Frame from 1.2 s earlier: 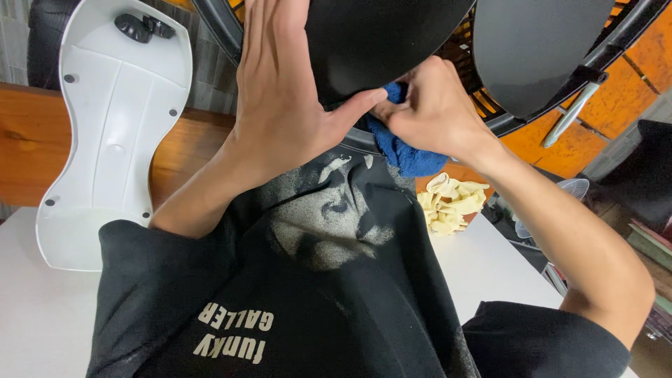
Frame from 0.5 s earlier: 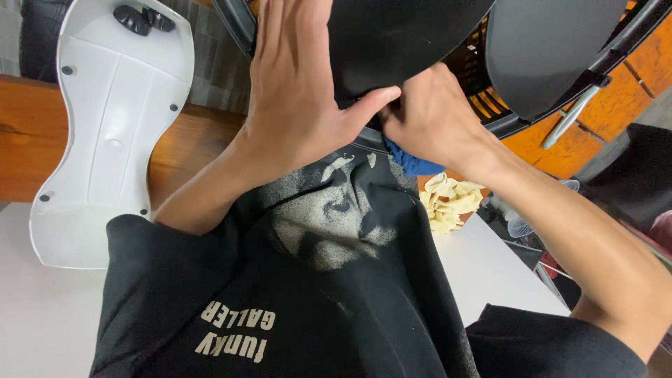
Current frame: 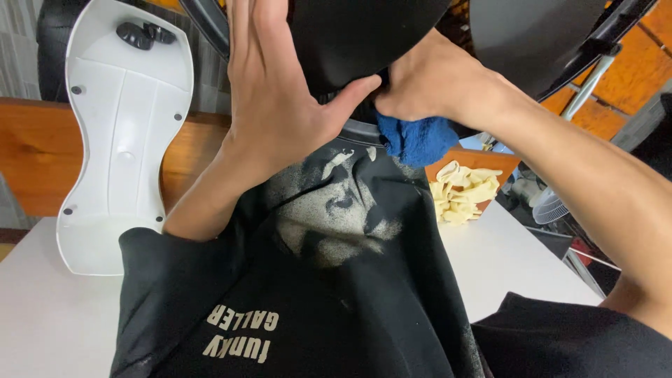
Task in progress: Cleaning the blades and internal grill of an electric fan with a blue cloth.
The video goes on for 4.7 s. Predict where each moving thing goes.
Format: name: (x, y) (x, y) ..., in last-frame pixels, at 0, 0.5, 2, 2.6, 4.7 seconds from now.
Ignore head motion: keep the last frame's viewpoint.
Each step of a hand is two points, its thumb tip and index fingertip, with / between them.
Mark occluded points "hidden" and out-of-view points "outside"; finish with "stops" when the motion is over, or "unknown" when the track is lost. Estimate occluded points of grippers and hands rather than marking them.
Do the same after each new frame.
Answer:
blue cloth: (415, 136) (411, 135) (423, 211) (424, 207) (439, 183)
black fan blade rotor: (362, 37) (356, 41) (481, 8) (481, 8) outside
left hand: (373, 69)/outside (374, 67)/outside (443, 246)/(399, 243) (440, 228)/(417, 219) outside
right hand: (382, 93)/(375, 45) (380, 81)/(381, 73) (440, 255)/(414, 217) (404, 224)/(401, 210) (441, 187)/(445, 179)

